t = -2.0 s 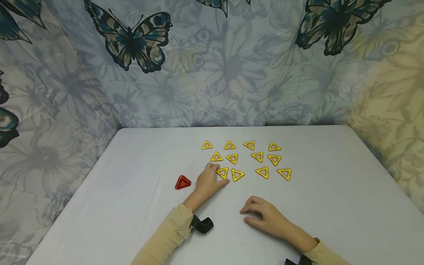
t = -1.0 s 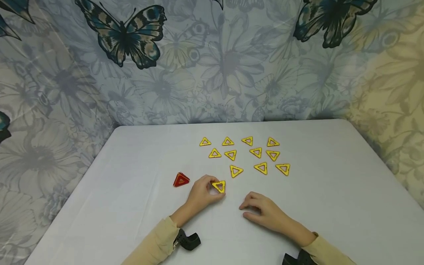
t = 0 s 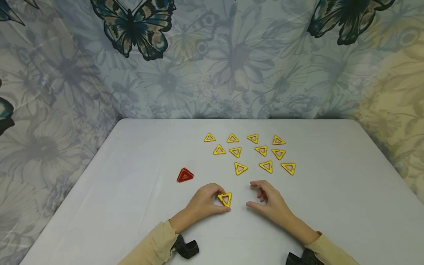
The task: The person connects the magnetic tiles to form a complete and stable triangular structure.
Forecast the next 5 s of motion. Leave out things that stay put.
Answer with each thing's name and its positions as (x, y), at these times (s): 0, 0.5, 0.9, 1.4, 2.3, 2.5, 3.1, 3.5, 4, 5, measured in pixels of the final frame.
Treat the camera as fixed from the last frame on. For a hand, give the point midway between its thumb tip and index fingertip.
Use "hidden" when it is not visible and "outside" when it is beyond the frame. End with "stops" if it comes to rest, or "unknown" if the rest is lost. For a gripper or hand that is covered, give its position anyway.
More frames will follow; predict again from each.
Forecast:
yellow and red triangular magnetic tile: (226, 199) (226, 198) (225, 197) (224, 196) (227, 199) (231, 205) (231, 204) (232, 205) stops
yellow and red triangular magnetic tile: (240, 169) (240, 169) (240, 168) (241, 169) (245, 202) (241, 208) stops
left hand: (234, 203) (234, 203) (233, 201) (233, 200) (234, 203) (238, 207) (238, 208) (239, 207) stops
right hand: (255, 195) (248, 170) (243, 168) (243, 171) (245, 208) (243, 213) (244, 211) stops

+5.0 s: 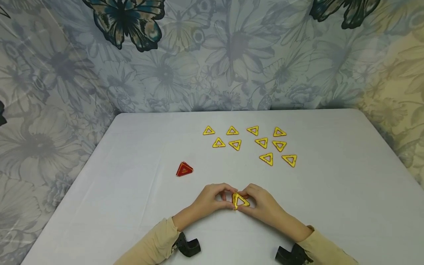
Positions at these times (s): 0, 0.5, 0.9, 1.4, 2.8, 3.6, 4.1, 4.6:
yellow and red triangular magnetic tile: (267, 158) (267, 158) (267, 158) (267, 158) (266, 159) (270, 160) (269, 161) (256, 179)
right hand: (244, 202) (244, 203) (247, 202) (261, 181) (276, 158) (274, 163) (273, 165) (261, 183)

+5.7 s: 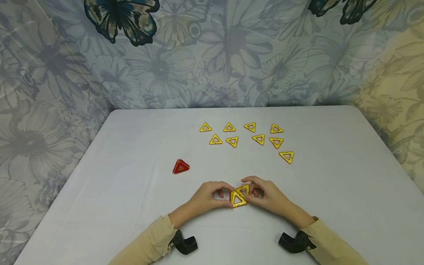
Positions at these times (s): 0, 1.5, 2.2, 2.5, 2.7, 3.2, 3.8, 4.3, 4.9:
yellow and red triangular magnetic tile: (244, 191) (238, 195) stops
right hand: (249, 192) (244, 197) (244, 195) (243, 194) (243, 194) (246, 195) (249, 192) (268, 177) (298, 156)

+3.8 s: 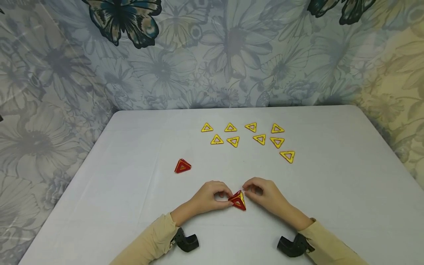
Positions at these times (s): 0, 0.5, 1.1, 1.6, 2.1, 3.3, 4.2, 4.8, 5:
yellow and red triangular magnetic tile: (288, 156) (288, 156) (288, 156) (289, 155) (291, 155) (271, 169) (251, 187) (250, 190) (250, 191)
right hand: (250, 191) (268, 176) (299, 156) (298, 157) (299, 156) (279, 171) (259, 192) (257, 195) (256, 196)

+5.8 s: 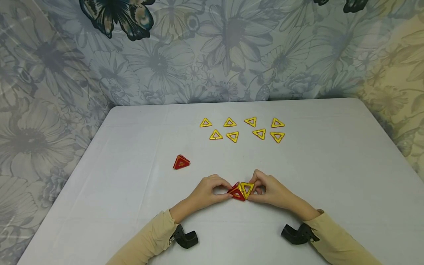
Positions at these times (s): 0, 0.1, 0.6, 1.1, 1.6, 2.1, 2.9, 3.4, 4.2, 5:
yellow and red triangular magnetic tile: (237, 194) (236, 194) (237, 194) (237, 194) (237, 194) (237, 193) (228, 179) (210, 165) (200, 159) (201, 159)
yellow and red triangular magnetic tile: (238, 193) (238, 193) (238, 193) (238, 193) (238, 193) (237, 192) (228, 179) (210, 166) (200, 159) (201, 160)
yellow and red triangular magnetic tile: (235, 187) (234, 187) (235, 187) (235, 188) (236, 188) (235, 188) (227, 175) (209, 163) (198, 157) (199, 157)
yellow and red triangular magnetic tile: (247, 189) (247, 189) (245, 189) (242, 190) (241, 190) (240, 190) (230, 177) (212, 164) (202, 158) (203, 158)
left hand: (237, 194) (238, 193) (238, 193) (237, 195) (239, 193) (238, 195) (231, 183) (216, 171) (205, 164) (205, 162)
right hand: (255, 193) (255, 193) (253, 193) (250, 192) (250, 193) (247, 193) (247, 185) (248, 187) stops

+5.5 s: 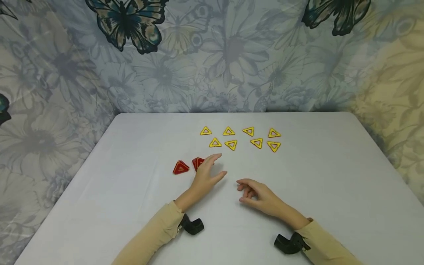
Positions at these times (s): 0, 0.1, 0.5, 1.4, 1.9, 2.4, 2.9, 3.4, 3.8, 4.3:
yellow triangular magnetic tile: (215, 143) (215, 143) (215, 143) (217, 143) (221, 150) (225, 162) (223, 181) (220, 187) stops
left hand: (230, 163) (232, 158) (227, 144) (226, 144) (230, 149) (235, 162) (232, 183) (231, 189) stops

